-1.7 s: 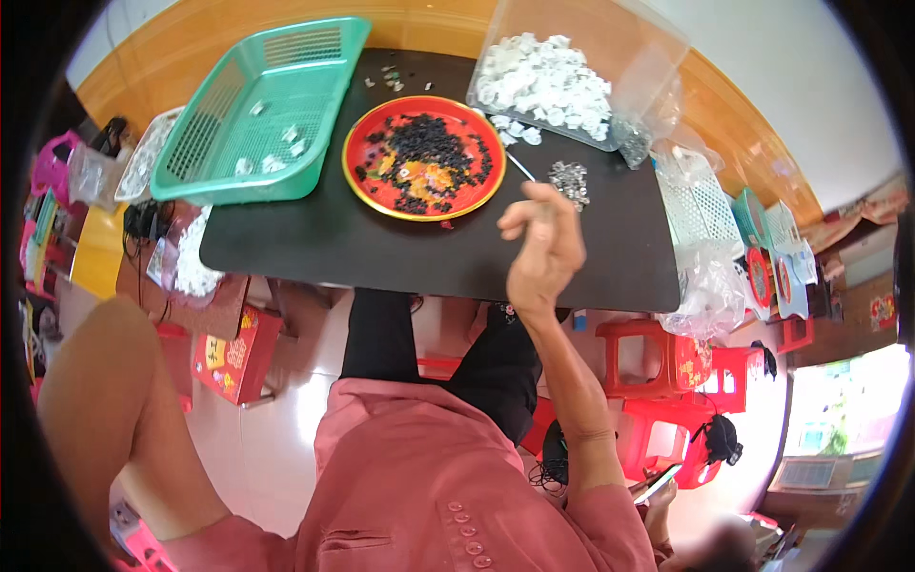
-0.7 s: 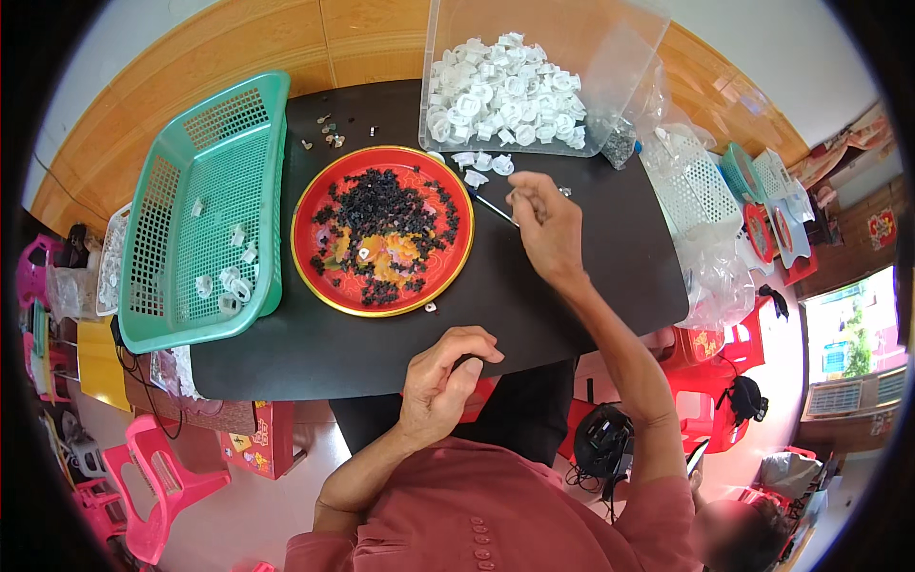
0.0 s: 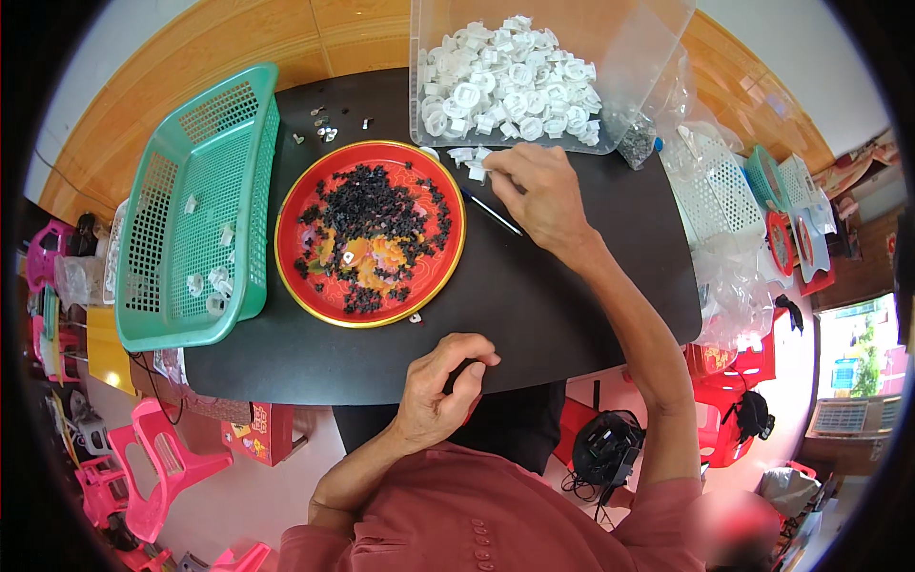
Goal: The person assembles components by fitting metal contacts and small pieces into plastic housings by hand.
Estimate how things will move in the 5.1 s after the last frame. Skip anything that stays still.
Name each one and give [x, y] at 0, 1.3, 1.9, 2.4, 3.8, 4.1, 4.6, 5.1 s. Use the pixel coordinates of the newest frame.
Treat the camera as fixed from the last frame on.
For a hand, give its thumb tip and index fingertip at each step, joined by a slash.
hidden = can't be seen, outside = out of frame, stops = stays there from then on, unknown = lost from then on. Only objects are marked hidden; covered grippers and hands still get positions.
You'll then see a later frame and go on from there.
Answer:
white round plastic housing: [478, 170] [459, 272] [479, 288] [481, 294] [481, 312] stops
left hand: [478, 366]/[487, 347] [435, 278]/[458, 252] [453, 287]/[481, 267] [464, 287]/[490, 268] [455, 303]/[476, 291] [452, 306]/[473, 290] [459, 304]/[480, 292] [460, 305]/[479, 294]
right hand: [498, 180]/[495, 171] [478, 278]/[471, 258] [489, 276]/[479, 265] [496, 292]/[484, 276] [557, 230]/[554, 225] [590, 236]/[587, 225] [598, 224]/[595, 219] [592, 235]/[591, 226]

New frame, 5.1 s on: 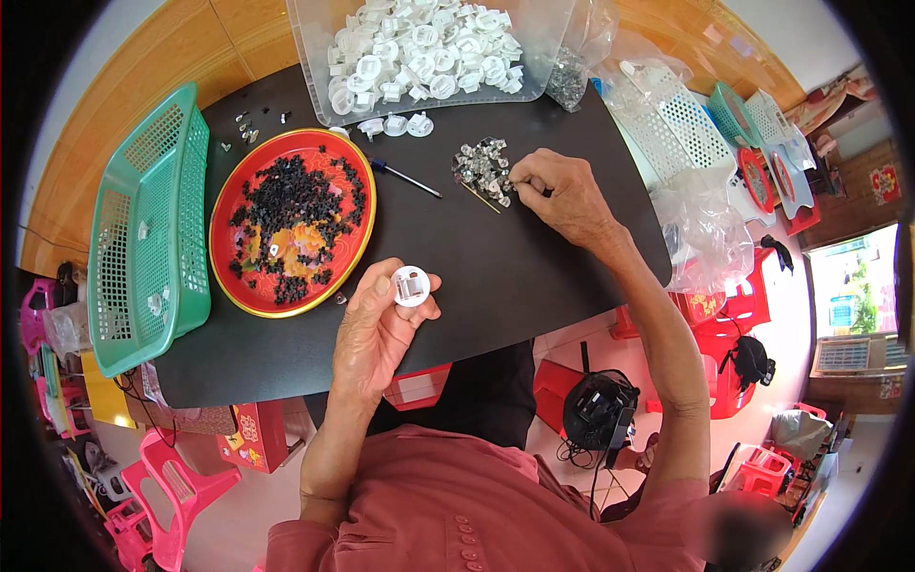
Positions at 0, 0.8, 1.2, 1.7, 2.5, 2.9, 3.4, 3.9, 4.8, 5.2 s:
white round plastic housing: [410, 286] [420, 274] [420, 265] [420, 270] [416, 279] stops
small metal contact: hidden [491, 209] [420, 270] [419, 278] [418, 281] [417, 280] hidden hidden hidden hidden
left hand: [376, 280]/[402, 266] [388, 269]/[409, 252] [389, 262]/[409, 247] [390, 262]/[410, 249] [382, 264]/[418, 258] stops
right hand: [527, 185]/[523, 177] [498, 202]/[490, 200] [432, 267]/[428, 267] [433, 276]/[434, 268] [442, 273]/[432, 264] [439, 295]/[428, 281] [434, 296]/[418, 284] [433, 294]/[422, 283] [429, 289]/[430, 281] [436, 301]/[427, 282]

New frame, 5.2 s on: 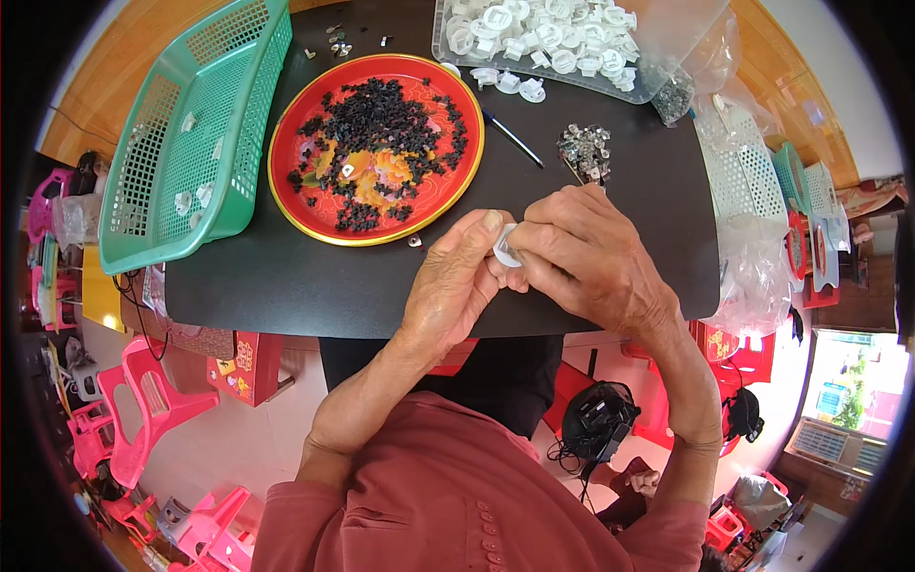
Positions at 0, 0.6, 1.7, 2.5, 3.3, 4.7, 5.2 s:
white round plastic housing: [508, 246] [506, 247] [511, 251] [502, 247] [497, 258] [495, 254] [489, 249]
left hand: [483, 214]/[513, 226] [481, 213]/[513, 223] [496, 249]/[530, 229] [495, 255]/[518, 222] [493, 255]/[512, 238] [491, 256]/[507, 232] [480, 247]/[501, 224]
right hand: [526, 269]/[527, 247] [528, 250]/[524, 235] [523, 269]/[511, 235] [525, 264]/[515, 239] [515, 290]/[516, 263] [522, 281]/[513, 251] [513, 272]/[509, 246]

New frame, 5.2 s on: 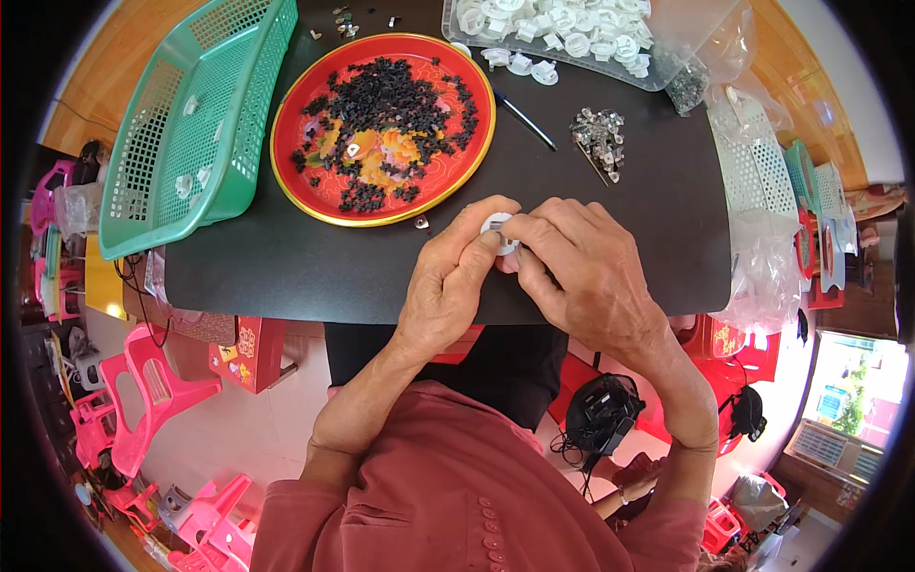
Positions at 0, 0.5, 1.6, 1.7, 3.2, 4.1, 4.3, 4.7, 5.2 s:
white round plastic housing: [499, 233] [505, 237] [506, 243] [506, 242] [514, 258] [514, 255] [506, 251] [494, 231] [495, 229]
small black piece: hidden hidden hidden hidden hidden hidden [403, 131] [473, 147] [494, 204]
left hand: [489, 231]/[512, 207] [450, 200]/[523, 209] [473, 223]/[507, 208] [471, 222]/[507, 210] [492, 243]/[528, 237] [490, 241]/[526, 235] [481, 237]/[512, 227] [462, 213]/[499, 207] [462, 208]/[502, 202]
right hand: [524, 257]/[519, 229] [520, 254]/[517, 211] [512, 256]/[518, 229] [512, 253]/[517, 224] [424, 123]/[418, 115] [408, 146]/[411, 141] [411, 121]/[410, 128] [488, 146]/[476, 146] [511, 207]/[510, 203]

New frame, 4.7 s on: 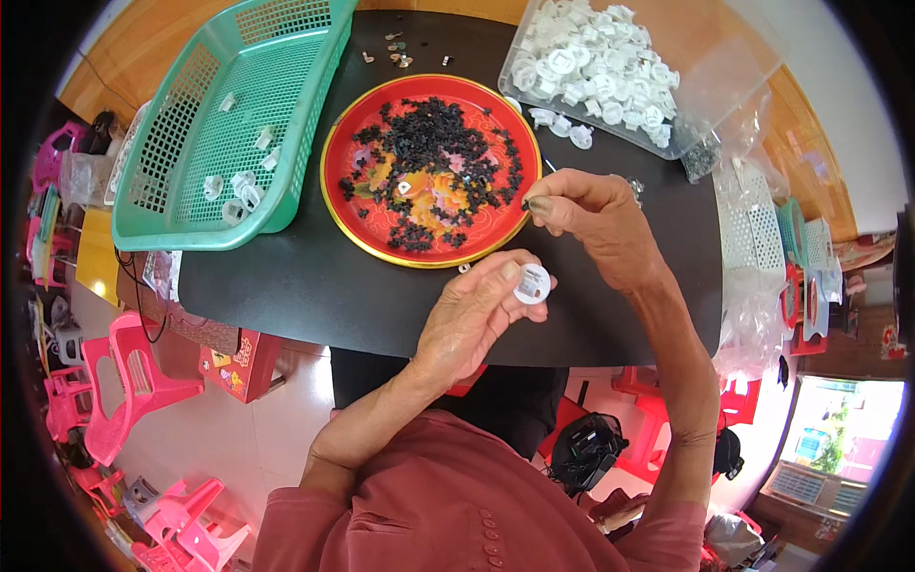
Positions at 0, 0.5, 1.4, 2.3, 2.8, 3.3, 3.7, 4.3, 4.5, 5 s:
white round plastic housing: [532, 283] [531, 280] [535, 278] [529, 278] [532, 277] [532, 288] [538, 291] stops
small black piece: [525, 206] [535, 259] [537, 267] [534, 268] [532, 268] [538, 276] [542, 283] stops
left hand: [507, 264]/[537, 261] [506, 259]/[538, 255] [514, 264]/[542, 252] [512, 260]/[542, 252] [510, 259]/[545, 259] [512, 265]/[544, 264] [519, 267]/[545, 270] [526, 273]/[549, 274] stops
right hand: [539, 208]/[527, 205] [549, 263]/[550, 260] [551, 273]/[561, 271] [543, 302]/[547, 264] [553, 296]/[541, 256] [550, 297]/[540, 263] [564, 280]/[560, 272] [561, 293]/[558, 284] [558, 306]/[557, 283] [546, 311]/[555, 286]

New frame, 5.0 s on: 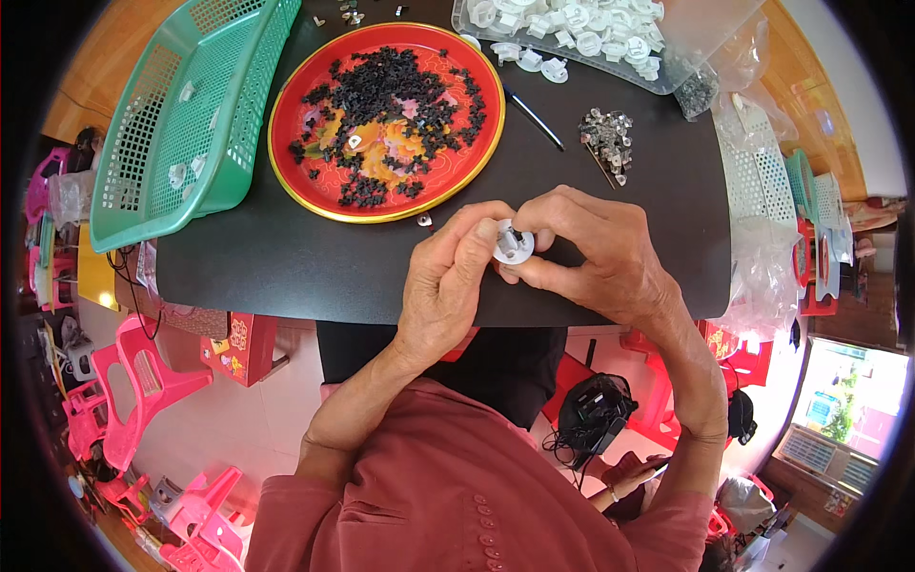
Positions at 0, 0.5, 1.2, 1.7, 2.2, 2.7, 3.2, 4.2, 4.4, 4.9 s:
white round plastic housing: [513, 242] [507, 230] [511, 234] [511, 232] [507, 231] [502, 226] [501, 233] [511, 237] [512, 239] [506, 229]
right hand: [520, 263]/[527, 233] [521, 256]/[527, 220] [522, 255]/[533, 225] [519, 261]/[532, 230] [520, 256]/[537, 228] [521, 249]/[517, 215] [520, 258]/[516, 220] [510, 254]/[534, 235] [507, 252]/[536, 235] [521, 258]/[531, 220]

